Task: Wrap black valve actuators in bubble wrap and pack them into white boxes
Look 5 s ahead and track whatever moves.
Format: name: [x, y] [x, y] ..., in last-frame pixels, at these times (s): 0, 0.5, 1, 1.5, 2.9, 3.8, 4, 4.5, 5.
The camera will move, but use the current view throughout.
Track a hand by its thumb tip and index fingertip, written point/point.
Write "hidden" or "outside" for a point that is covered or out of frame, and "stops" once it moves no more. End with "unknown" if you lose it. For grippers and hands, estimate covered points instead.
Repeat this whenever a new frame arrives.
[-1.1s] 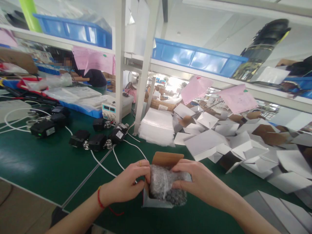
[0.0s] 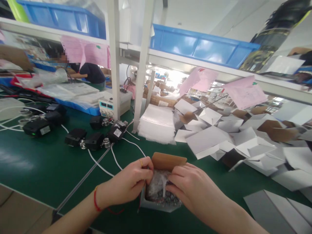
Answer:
white cardboard box: [161, 189] [162, 190] [168, 197] [165, 186] [162, 201] [161, 201] [173, 202] [232, 195] [255, 196]
bubble-wrapped valve actuator: [161, 189] [160, 190] [164, 195] [159, 186] hidden hidden hidden hidden hidden
left hand: [140, 179]/[145, 190] [140, 180]/[146, 190] [147, 181]/[155, 192] [176, 203]/[180, 190] [152, 215]/[164, 193] [149, 212]/[161, 201] [144, 195]/[153, 181] [142, 191]/[145, 185] [142, 191]/[143, 189]
right hand: [169, 185]/[172, 188] [176, 183]/[173, 192] [186, 173]/[179, 177] [177, 178]/[167, 176] [167, 216]/[156, 196] [164, 217]/[155, 198] [177, 195]/[173, 178] [234, 196]/[228, 188] [255, 195]/[256, 191]

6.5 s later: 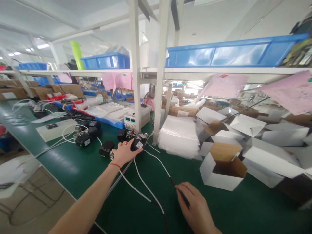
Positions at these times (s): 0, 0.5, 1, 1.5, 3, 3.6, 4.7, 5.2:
black valve actuator with white cable: [124, 150] [163, 169] [184, 183] [184, 178] [183, 182] [181, 174] [189, 182] [180, 169]
black valve actuator with white cable: [138, 143] [143, 150] [150, 158] [158, 169] stops
left hand: [141, 148]/[133, 140] [168, 170]/[165, 160] [178, 166]/[175, 174] [179, 182]/[187, 167] [184, 185]/[189, 170] [190, 187]/[185, 164] [203, 203]/[191, 170] [191, 177]/[179, 163]
right hand: [181, 190]/[175, 190] [179, 186]/[180, 169] [185, 191]/[189, 169] [192, 187]/[193, 165] [183, 194]/[194, 164] [195, 189]/[189, 168] [190, 191]/[186, 201] [191, 182]/[184, 186]

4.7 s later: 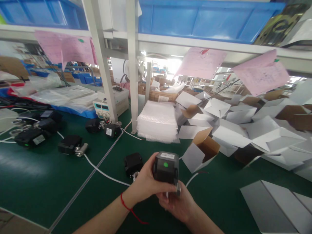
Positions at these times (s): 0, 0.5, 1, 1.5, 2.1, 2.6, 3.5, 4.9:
black valve actuator with white cable: [166, 169] [157, 158] [162, 158] [161, 160] [162, 160] [166, 156] [163, 161] [149, 160]
left hand: [177, 192]/[167, 158] [167, 167]/[156, 152] [152, 149]/[156, 149] [150, 149]/[153, 148] [152, 151]/[156, 146] [155, 152]/[159, 147] [154, 153]/[157, 146] [154, 156]/[151, 151]
right hand: [166, 180]/[162, 189] [167, 173]/[159, 176] [169, 169]/[160, 174] [167, 172]/[160, 178] [170, 170]/[162, 176] [175, 167]/[168, 174] [175, 165]/[170, 175] [171, 170]/[170, 183]

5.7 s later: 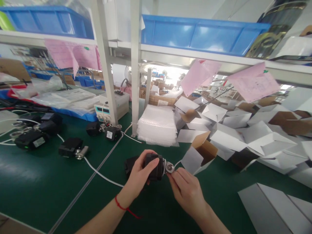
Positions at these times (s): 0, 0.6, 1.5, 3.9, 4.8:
black valve actuator with white cable: [155, 167] [157, 170] [182, 177] [182, 230] [182, 198]
bubble wrap sheet: hidden hidden [161, 123] [190, 218] [201, 210]
left hand: [158, 157]/[155, 157] [160, 158]/[159, 160] [151, 126]/[151, 130] unknown
right hand: [170, 173]/[169, 184] [167, 180]/[165, 170] [196, 185]/[185, 187] [186, 203]/[186, 220] [200, 226]/outside

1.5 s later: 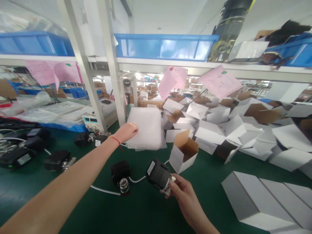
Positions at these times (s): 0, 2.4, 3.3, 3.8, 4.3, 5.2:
black valve actuator with white cable: [159, 175] [162, 225] [160, 195] [160, 197] [152, 200] [183, 203]
bubble wrap sheet: [145, 127] [170, 213] [177, 203] [177, 205] [176, 204] [189, 204]
right hand: [169, 181]/[164, 184] [166, 200]/[168, 216] [172, 217]/[171, 227] [183, 204]/[185, 216] unknown

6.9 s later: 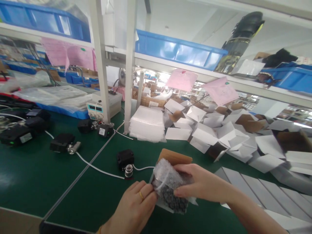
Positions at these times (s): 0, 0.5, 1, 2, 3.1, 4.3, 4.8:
white cardboard box: [170, 184] [169, 181] [169, 179] [169, 177] [172, 178] [174, 172] [176, 172]
black valve actuator with white cable: [170, 187] [168, 181] [171, 180] [165, 180] [171, 177] [179, 173] [179, 176]
bubble wrap sheet: [170, 185] [167, 179] [170, 179] [165, 179] [171, 177] [180, 173] [180, 174]
left hand: [154, 196]/[156, 204] [159, 196]/[159, 205] [156, 197]/[160, 205] [161, 194]/[161, 203] [172, 192]/[176, 184] [182, 200]/[186, 191] [182, 194]/[186, 190]
right hand: [174, 191]/[170, 182] [174, 185]/[171, 173] [177, 189]/[173, 181] [174, 188]/[173, 195] [175, 170]/[169, 170] [189, 176]/[178, 162] [188, 172]/[176, 162]

